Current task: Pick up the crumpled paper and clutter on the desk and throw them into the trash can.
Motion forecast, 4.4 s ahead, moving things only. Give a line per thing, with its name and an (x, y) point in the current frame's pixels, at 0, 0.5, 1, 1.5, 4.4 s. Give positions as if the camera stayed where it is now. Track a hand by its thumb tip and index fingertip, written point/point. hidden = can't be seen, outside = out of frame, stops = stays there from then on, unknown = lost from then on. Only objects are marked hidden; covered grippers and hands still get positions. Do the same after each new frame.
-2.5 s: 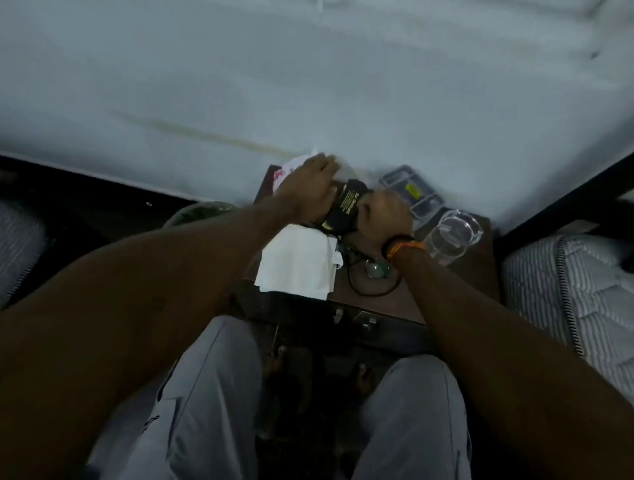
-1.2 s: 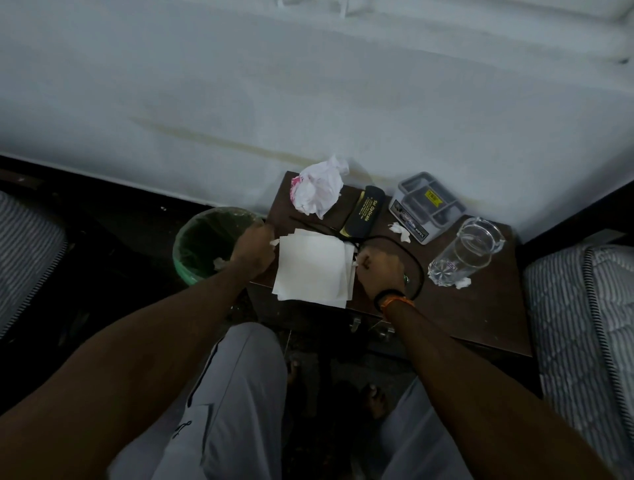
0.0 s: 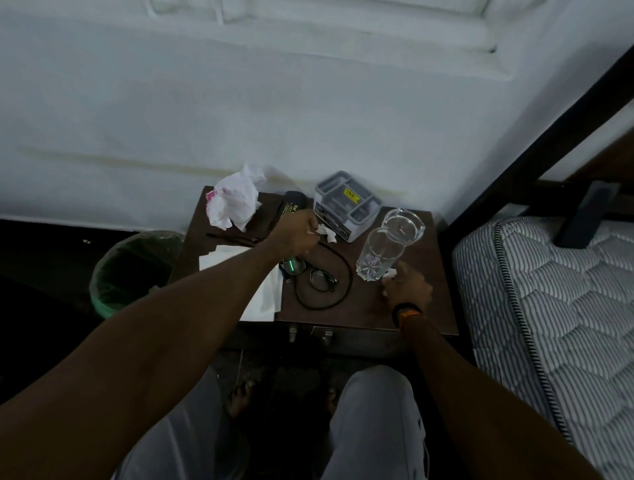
small white paper scrap: (389, 274) (388, 278) (387, 277) (389, 290) (192, 369)
left hand: (314, 238)/(312, 233) (343, 245)/(326, 227) (328, 229)/(320, 221) (255, 216)/(262, 215) (160, 344)/(161, 346)
right hand: (384, 277)/(390, 266) (385, 278)/(389, 281) (385, 279)/(389, 282) (388, 295)/(390, 293) (185, 376)/(184, 384)

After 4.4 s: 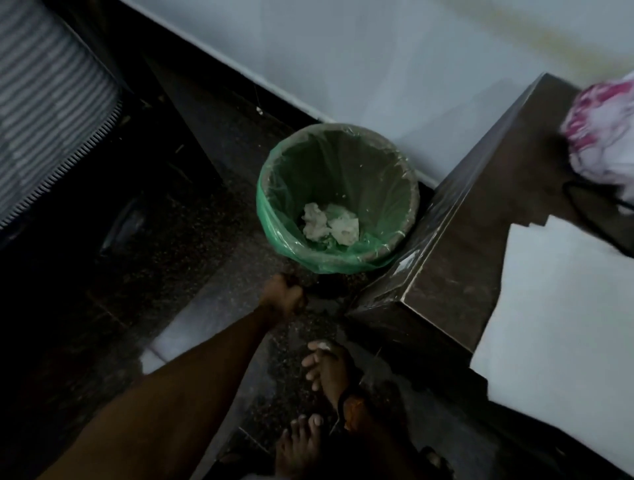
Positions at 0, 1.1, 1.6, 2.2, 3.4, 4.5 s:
crumpled white and pink paper: (604, 134) (604, 134) (604, 134) (604, 134) (549, 12) (343, 225)
left hand: (298, 287)/(300, 291) (309, 178)/(318, 181) (330, 158)/(339, 172) outside/(577, 53) (570, 32)/(516, 1) (365, 160)/(359, 149)
right hand: (312, 347)/(304, 352) (341, 173)/(347, 175) (362, 141)/(359, 150) outside outside (416, 134)/(398, 129)

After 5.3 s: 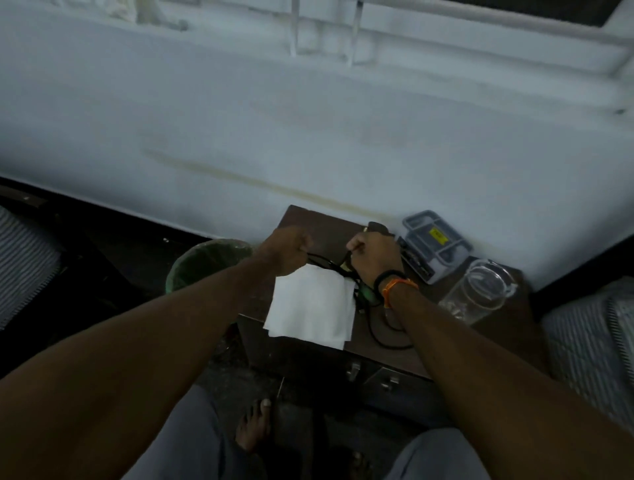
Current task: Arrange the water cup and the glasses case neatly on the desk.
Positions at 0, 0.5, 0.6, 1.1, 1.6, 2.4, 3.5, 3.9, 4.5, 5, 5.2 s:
clear drinking glass: (474, 295) (474, 295) (474, 295) (474, 295) (469, 296) (544, 250) (510, 264) (514, 262) (521, 260) stops
round glass ashtray: (492, 278) (492, 278) (492, 278) (492, 278) (492, 278) (493, 279) (502, 279) (510, 282) (503, 279) (496, 276) (496, 276)
left hand: (299, 253)/(305, 251) (341, 258)/(346, 259) (331, 259)/(337, 260) (393, 266)/(399, 262) (429, 264)/(435, 264) (505, 309)/(475, 267) (511, 292)/(497, 270) (503, 287)/(488, 266) (425, 296)/(431, 289) (287, 274)/(285, 273) (282, 276)/(274, 272)
right hand: (361, 255)/(348, 250) (392, 285)/(377, 278) (387, 286)/(376, 281) (463, 268)/(492, 254) (445, 295)/(502, 284) (524, 245)/(566, 234) (498, 263)/(532, 244) (501, 257)/(555, 235) (488, 258)/(488, 246) (341, 295)/(350, 311) (326, 292)/(346, 294)

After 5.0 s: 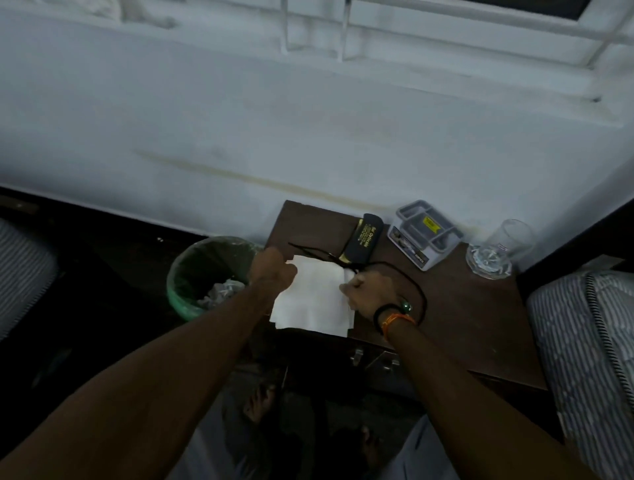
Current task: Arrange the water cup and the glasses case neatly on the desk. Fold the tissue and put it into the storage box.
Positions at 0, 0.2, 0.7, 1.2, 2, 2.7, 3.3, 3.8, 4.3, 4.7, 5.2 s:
white tissue: (314, 296) (310, 294) (306, 294) (310, 306) (371, 275) (352, 294) (340, 279) (331, 285) (334, 280) (336, 279) (325, 256)
left hand: (288, 268)/(286, 267) (283, 271)/(274, 267) (282, 279)/(278, 270) (299, 283)/(291, 275) (296, 245)/(294, 252) (298, 271)/(289, 265) (311, 249)/(322, 251) (301, 226)/(318, 240) (315, 243)/(324, 246) (332, 249)/(335, 252) (323, 253)/(320, 241)
right hand: (342, 286)/(351, 301) (326, 284)/(345, 285) (319, 296)/(325, 295) (323, 307)/(333, 303) (375, 279)/(376, 265) (358, 292)/(357, 282) (342, 277)/(343, 267) (338, 267)/(343, 255) (347, 256)/(347, 253) (348, 254)/(351, 253) (328, 269)/(340, 264)

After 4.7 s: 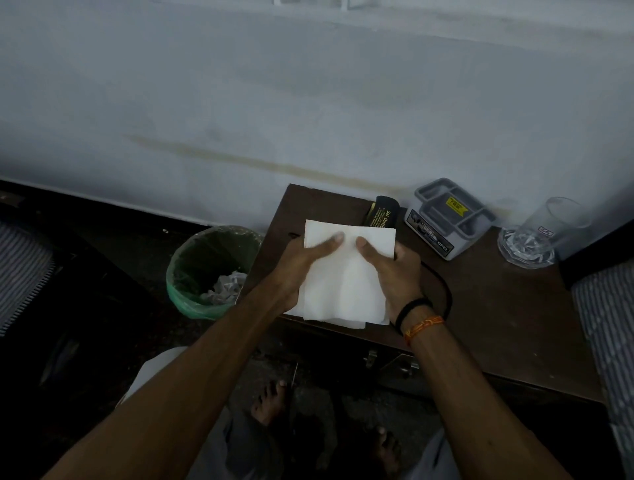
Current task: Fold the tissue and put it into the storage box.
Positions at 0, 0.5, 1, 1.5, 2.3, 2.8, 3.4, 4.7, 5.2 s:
white tissue: (345, 272) (330, 246) (335, 254) (332, 246) (331, 254) (349, 244) (409, 209) (491, 185) (492, 183)
left hand: (338, 237)/(343, 241) (328, 242)/(325, 228) (325, 266)/(317, 248) (331, 255)/(340, 247) (329, 232)/(346, 237) (350, 219)/(356, 221) (397, 225)/(397, 222) (459, 197)/(458, 181) (463, 194)/(454, 186)
right hand: (358, 243)/(363, 241) (335, 261)/(349, 255) (331, 275)/(340, 258) (347, 262)/(352, 233) (336, 265)/(359, 245) (346, 262)/(342, 256) (405, 226)/(402, 223) (490, 200)/(495, 199) (485, 205)/(496, 199)

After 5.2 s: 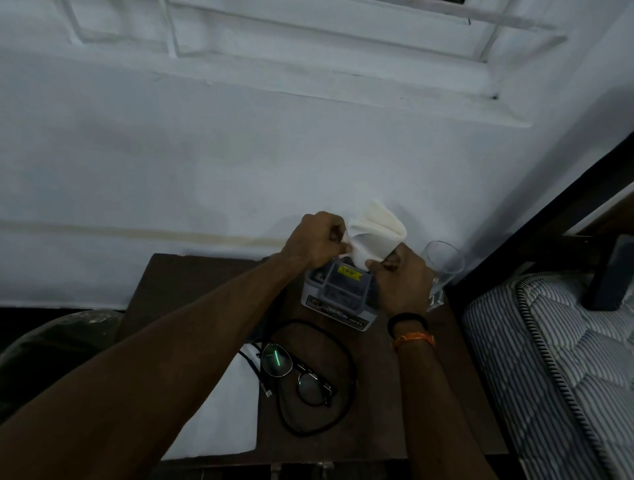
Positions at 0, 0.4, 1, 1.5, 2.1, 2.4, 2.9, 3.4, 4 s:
white tissue: (373, 236) (369, 236) (362, 242) (369, 243) (366, 241) (365, 240) (359, 245) (361, 239) (357, 239)
grey compartment storage box: (341, 291) (341, 291) (341, 291) (341, 291) (341, 291) (341, 291) (344, 290) (345, 286) (354, 291)
left hand: (349, 250)/(339, 241) (347, 260)/(342, 240) (352, 252)/(350, 238) (354, 252)/(351, 240) (350, 260)/(343, 243) (355, 263)/(346, 237) (331, 302)/(345, 252) (349, 270)/(340, 226) (349, 255)/(339, 241)
right hand: (371, 261)/(380, 252) (367, 262)/(377, 257) (370, 255)/(375, 255) (375, 253)/(384, 253) (370, 259)/(382, 253) (367, 258)/(378, 249) (372, 255)/(376, 250) (374, 243)/(386, 227) (380, 238)/(382, 226)

